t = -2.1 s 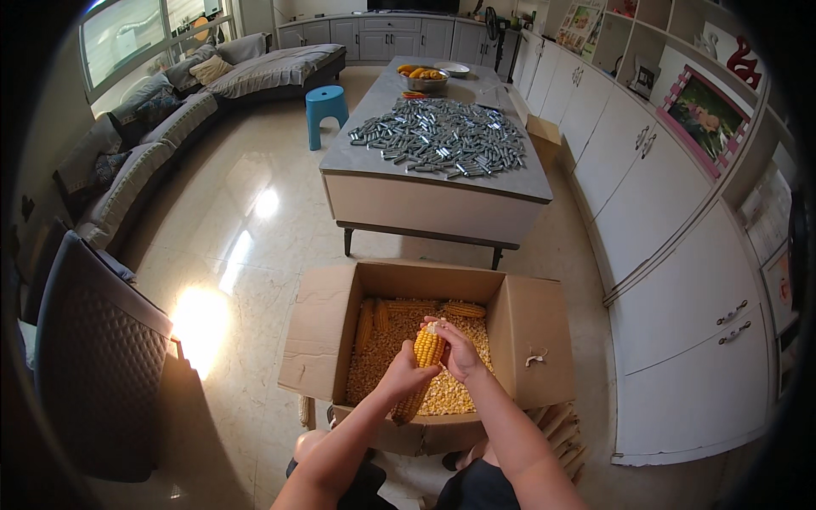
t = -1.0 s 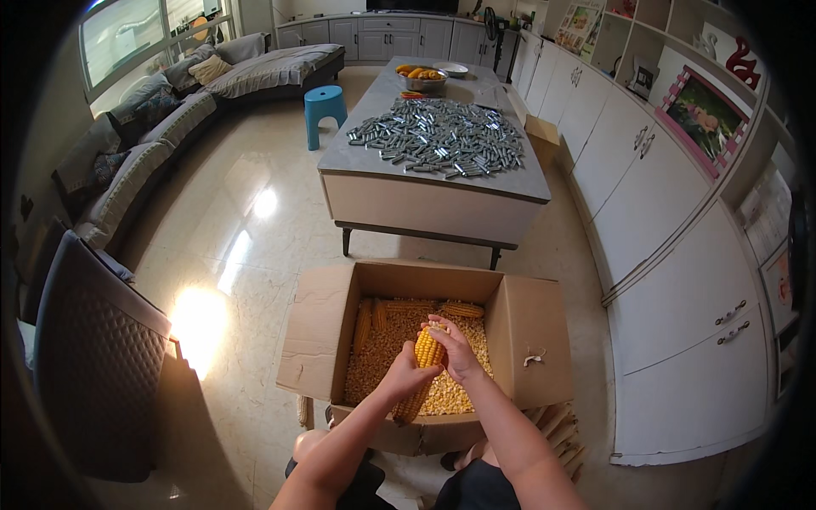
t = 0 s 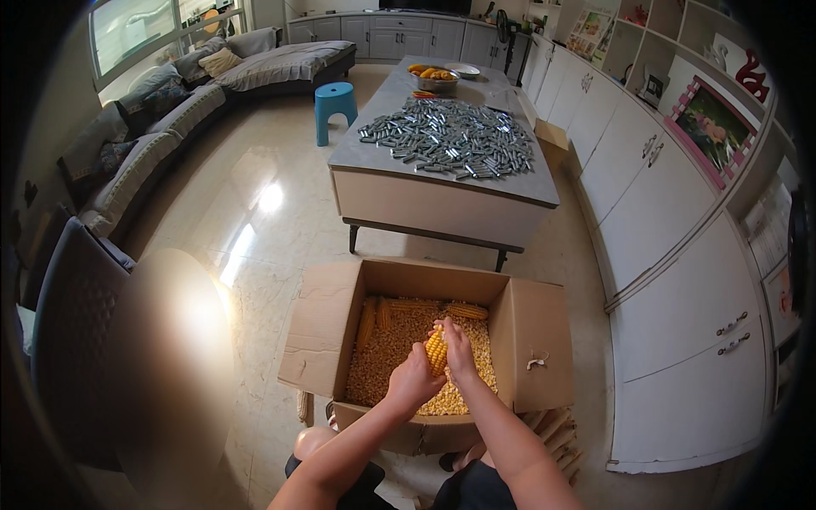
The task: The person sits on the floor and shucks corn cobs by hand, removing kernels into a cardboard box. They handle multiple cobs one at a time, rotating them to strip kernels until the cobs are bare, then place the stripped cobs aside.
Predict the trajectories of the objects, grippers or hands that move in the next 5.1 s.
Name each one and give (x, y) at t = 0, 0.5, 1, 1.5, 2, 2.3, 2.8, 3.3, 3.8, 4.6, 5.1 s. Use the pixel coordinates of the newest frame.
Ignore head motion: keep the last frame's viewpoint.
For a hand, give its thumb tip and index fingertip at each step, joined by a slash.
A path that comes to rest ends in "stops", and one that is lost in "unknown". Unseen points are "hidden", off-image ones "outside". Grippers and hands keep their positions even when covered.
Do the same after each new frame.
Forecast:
left hand: (442, 374)/(424, 357) (439, 373)/(423, 355) (439, 373)/(420, 354) (437, 361)/(418, 351) (429, 322)/(434, 331) (431, 323)/(429, 326) (413, 320)/(423, 319) (412, 319)/(421, 322) (415, 320)/(427, 323) stops
right hand: (443, 325)/(436, 323) (442, 329)/(434, 326) (438, 331)/(431, 326) (448, 333)/(444, 322) (439, 351)/(434, 354) (439, 370)/(442, 362) (434, 362)/(430, 362) (432, 367)/(426, 370) (435, 362)/(425, 368) (427, 370)/(429, 365) (429, 364)/(425, 368)

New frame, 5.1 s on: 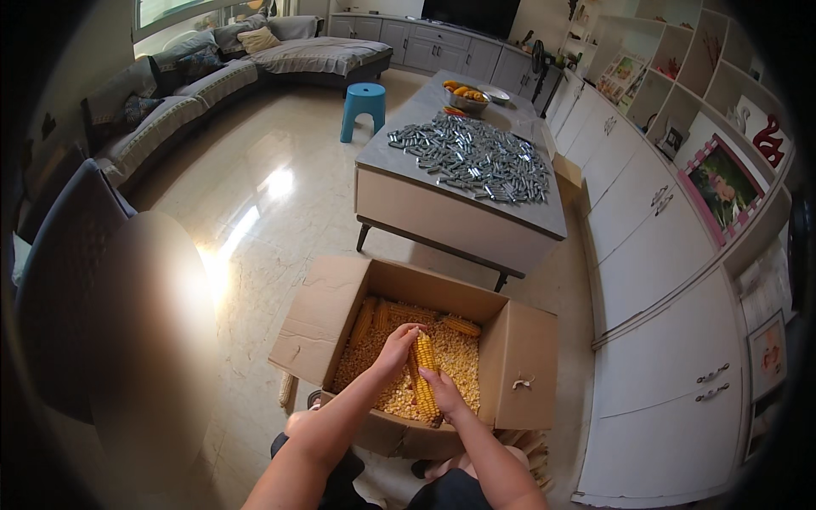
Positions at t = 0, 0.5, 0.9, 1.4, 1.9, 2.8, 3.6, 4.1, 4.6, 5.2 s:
left hand: (415, 329)/(424, 327) (410, 325)/(422, 321) (410, 326)/(417, 322) (409, 325)/(416, 322) (405, 327)/(411, 330) (408, 329)/(415, 329) (418, 333)/(413, 334) (416, 334)/(413, 340) (416, 337)/(411, 338) (420, 337)/(417, 332)
right hand: (424, 367)/(419, 370) (431, 362)/(413, 375) (422, 366)/(407, 379) (420, 365)/(408, 378) (411, 370)/(406, 378) (418, 368)/(408, 378) (409, 375)/(414, 370) (404, 378)/(420, 371) (404, 379)/(420, 370) (412, 372)/(417, 370)

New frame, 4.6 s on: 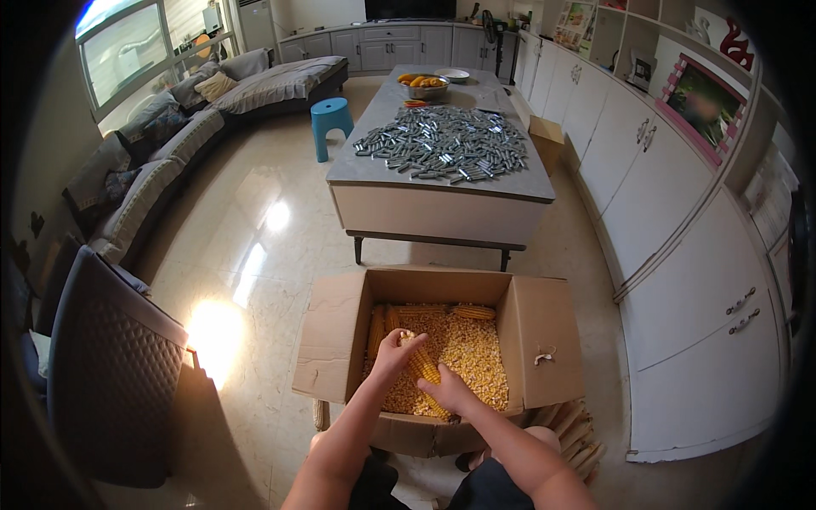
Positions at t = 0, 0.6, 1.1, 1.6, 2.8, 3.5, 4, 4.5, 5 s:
left hand: (420, 337)/(417, 339) (422, 336)/(420, 332) (413, 330)/(419, 324) (412, 329)/(417, 323) (405, 324)/(414, 326) (437, 345)/(432, 345) (438, 358)/(434, 355) stops
right hand: (417, 381)/(434, 368) (424, 372)/(432, 368) (426, 366)/(426, 373) (426, 365)/(422, 375) (427, 364)/(419, 380) (449, 329)/(449, 332) (440, 339)/(437, 336) stops

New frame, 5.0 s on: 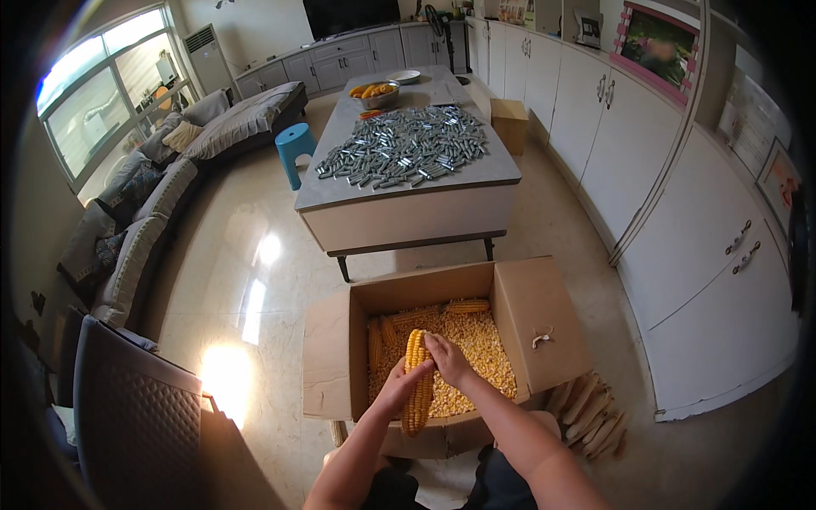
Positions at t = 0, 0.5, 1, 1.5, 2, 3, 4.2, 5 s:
left hand: (426, 360)/(426, 361) (426, 359)/(428, 361) (431, 363)/(425, 360) (439, 370)/(427, 365) (438, 375)/(427, 368) (441, 375)/(436, 368) (435, 367)/(431, 363) (407, 347)/(419, 349)

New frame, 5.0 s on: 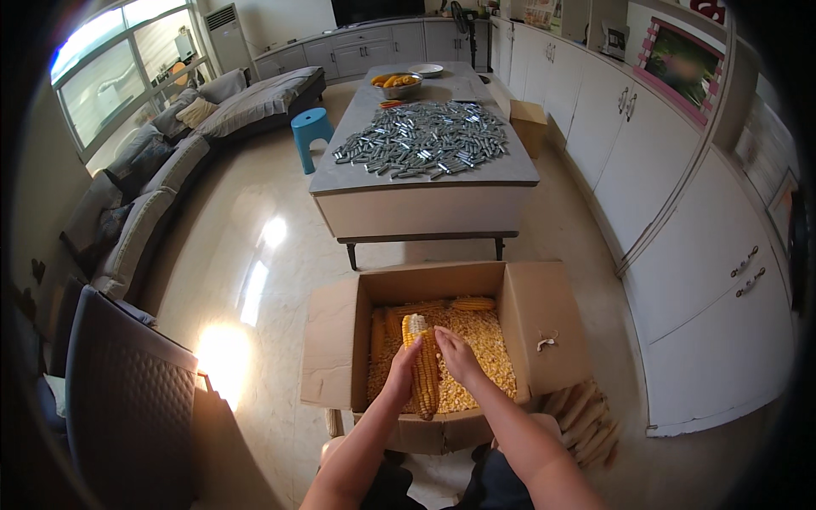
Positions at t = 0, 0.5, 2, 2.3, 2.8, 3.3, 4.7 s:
left hand: (417, 340)/(428, 343) (412, 327)/(416, 320) (421, 335)/(417, 333) (414, 331)/(413, 337) (413, 333)/(413, 336) (415, 335)/(413, 333) (419, 341)/(414, 325)
right hand: (437, 332)/(434, 331) (425, 363)/(433, 347) (428, 379)/(444, 352) (428, 380)/(445, 349) (431, 383)/(445, 348) (437, 379)/(443, 340) (429, 382)/(444, 347)

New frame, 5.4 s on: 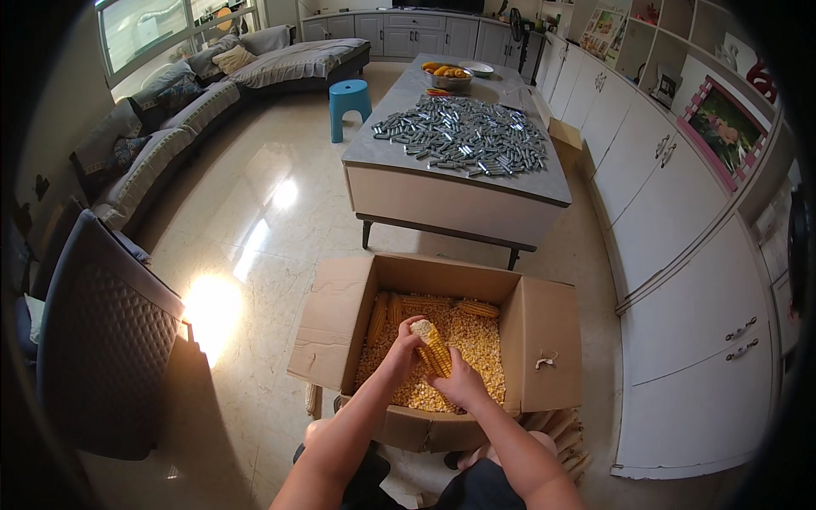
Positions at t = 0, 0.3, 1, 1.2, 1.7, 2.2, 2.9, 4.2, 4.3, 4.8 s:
yellow corn cob: (436, 358) (434, 361) (432, 361) (435, 366) (433, 365) (437, 364) (434, 364) (445, 342) (443, 346) (449, 351)
left hand: (424, 334)/(424, 317) (430, 332)/(422, 322) (423, 333)/(420, 329) (417, 331)/(424, 324) (423, 329)/(427, 321) (423, 326)/(428, 321) (419, 324)/(426, 320) (444, 339)/(450, 339) (451, 348)/(447, 342) (451, 353)/(451, 350)
right hand: (429, 377)/(448, 349) (426, 380)/(446, 353) (425, 378)/(444, 354) (427, 374)/(435, 355) (424, 369)/(432, 353) (426, 369)/(431, 353) (423, 368)/(430, 351) (456, 334)/(448, 328) (472, 323)/(468, 320) (476, 328)/(471, 329)

